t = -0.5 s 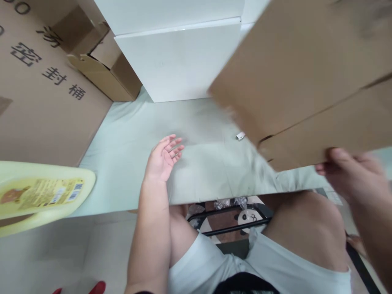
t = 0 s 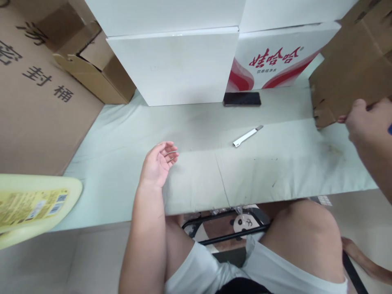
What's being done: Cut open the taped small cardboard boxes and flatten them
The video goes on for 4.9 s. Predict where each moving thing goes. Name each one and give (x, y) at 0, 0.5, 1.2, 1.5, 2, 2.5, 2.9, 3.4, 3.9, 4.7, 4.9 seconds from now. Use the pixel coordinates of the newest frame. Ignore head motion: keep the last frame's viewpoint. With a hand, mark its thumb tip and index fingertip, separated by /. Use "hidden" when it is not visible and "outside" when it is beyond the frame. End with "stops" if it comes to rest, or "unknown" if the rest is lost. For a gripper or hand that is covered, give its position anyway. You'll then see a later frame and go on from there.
flattened brown cardboard box: (352, 69) (338, 67) stops
small taped cardboard box: (98, 70) (98, 70) (98, 70) (98, 69) (114, 124) (197, 166) (197, 171) (204, 155) (203, 162) (213, 125) (225, 135)
left hand: (165, 143)/(169, 145) (158, 141)/(163, 143) (112, 154)/(110, 155) (98, 155)/(100, 156) (74, 164)/(74, 167) (148, 133)/(148, 134) (169, 143)/(169, 149) (171, 149)/(149, 139) (175, 148)/(176, 141) (174, 140)/(187, 150) (195, 145)/(203, 158)
right hand: (355, 107)/(353, 108) (296, 105)/(300, 100) (139, 116)/(132, 110) (95, 90)/(93, 82) (149, 135)/(147, 136) (247, 175)/(250, 180) (242, 201)/(234, 193) (236, 169)/(237, 154) (246, 169)/(231, 164) (236, 185)/(245, 147) (245, 174)/(245, 155)

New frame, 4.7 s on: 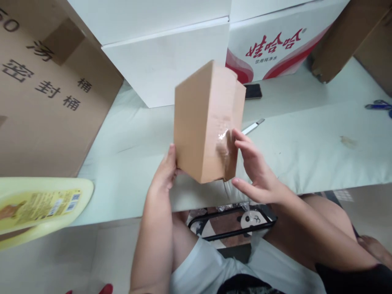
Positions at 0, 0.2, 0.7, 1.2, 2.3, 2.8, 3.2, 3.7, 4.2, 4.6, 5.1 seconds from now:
small taped cardboard box: (207, 123) (222, 131) (221, 136) (212, 141) stops
white utility knife: (252, 127) (252, 127) (252, 127) (252, 127) (253, 118) (244, 137) (248, 138) (261, 131) (255, 132) (247, 140) (246, 140)
left hand: (171, 139)/(186, 148) (192, 144)/(202, 156) (192, 152)/(191, 162) (198, 163)/(203, 144) stops
right hand: (231, 182)/(234, 144) (239, 171)/(236, 151) (234, 167)/(223, 159) (245, 145)/(235, 136) (268, 138)/(263, 131) (259, 137)/(257, 143) (261, 138)/(263, 147) (276, 124)/(276, 124) (275, 134)/(274, 136) (259, 140)/(261, 139) (256, 143)/(256, 142)

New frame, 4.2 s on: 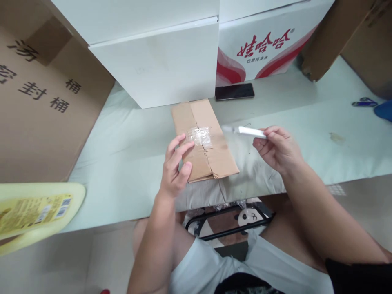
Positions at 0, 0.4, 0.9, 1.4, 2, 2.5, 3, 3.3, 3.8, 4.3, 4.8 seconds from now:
white utility knife: (248, 131) (241, 140) (240, 139) (251, 138) (240, 146) (276, 114) (274, 126) (272, 143) (231, 149) (232, 148) (229, 152)
right hand: (265, 133)/(265, 135) (251, 139)/(253, 138) (248, 142)/(249, 141) (253, 141)/(254, 140) (248, 146)/(248, 147) (277, 116)/(280, 122) unknown

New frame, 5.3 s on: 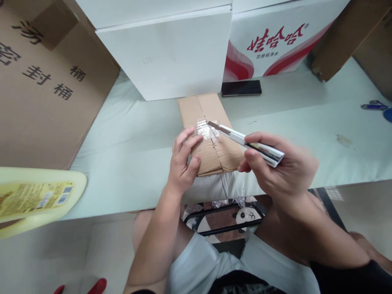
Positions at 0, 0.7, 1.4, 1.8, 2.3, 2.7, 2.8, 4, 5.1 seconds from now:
white utility knife: (245, 141) (245, 137) (238, 138) (237, 137) (235, 139) (236, 139) (239, 141) (244, 150) (244, 146)
right hand: (237, 152)/(238, 143) (241, 150)/(241, 140) (235, 148)/(233, 141) (237, 146)/(233, 141) (232, 146)/(229, 142) (231, 150)/(232, 142) (233, 151)/(234, 144) (244, 156)/(239, 158) (236, 158)/(236, 146)

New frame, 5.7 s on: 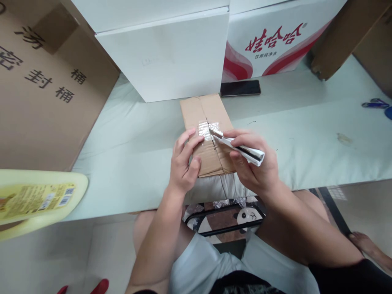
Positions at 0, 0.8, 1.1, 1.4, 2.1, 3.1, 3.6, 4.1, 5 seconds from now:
white utility knife: (236, 145) (246, 145) (246, 145) (244, 144) (244, 146) (247, 146) (246, 149) (325, 137) (273, 133)
right hand: (228, 155)/(228, 147) (238, 154)/(237, 147) (238, 152)/(237, 147) (236, 151)/(234, 146) (235, 152)/(235, 147) (238, 152)/(234, 146) (234, 155)/(233, 149) (312, 154)/(294, 133) (245, 142)/(243, 116)

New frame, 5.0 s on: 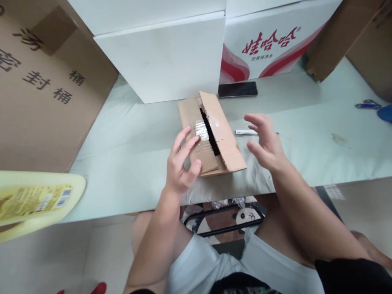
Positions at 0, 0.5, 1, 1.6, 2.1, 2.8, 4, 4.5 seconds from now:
small taped cardboard box: (210, 136) (204, 131) (181, 116) (201, 124) (204, 123) (202, 128) (196, 164) (190, 156)
left hand: (200, 163)/(200, 138) (197, 156)/(177, 130) (154, 143)/(156, 140) (169, 145)/(157, 134) (168, 146)/(171, 138) (176, 148)/(164, 144) unknown
right hand: (242, 143)/(239, 117) (231, 154)/(234, 130) (242, 136)/(231, 133) (228, 149)/(231, 129) (228, 145)/(235, 132) (247, 131)/(241, 138) (250, 152)/(234, 138) (243, 145)/(230, 143)

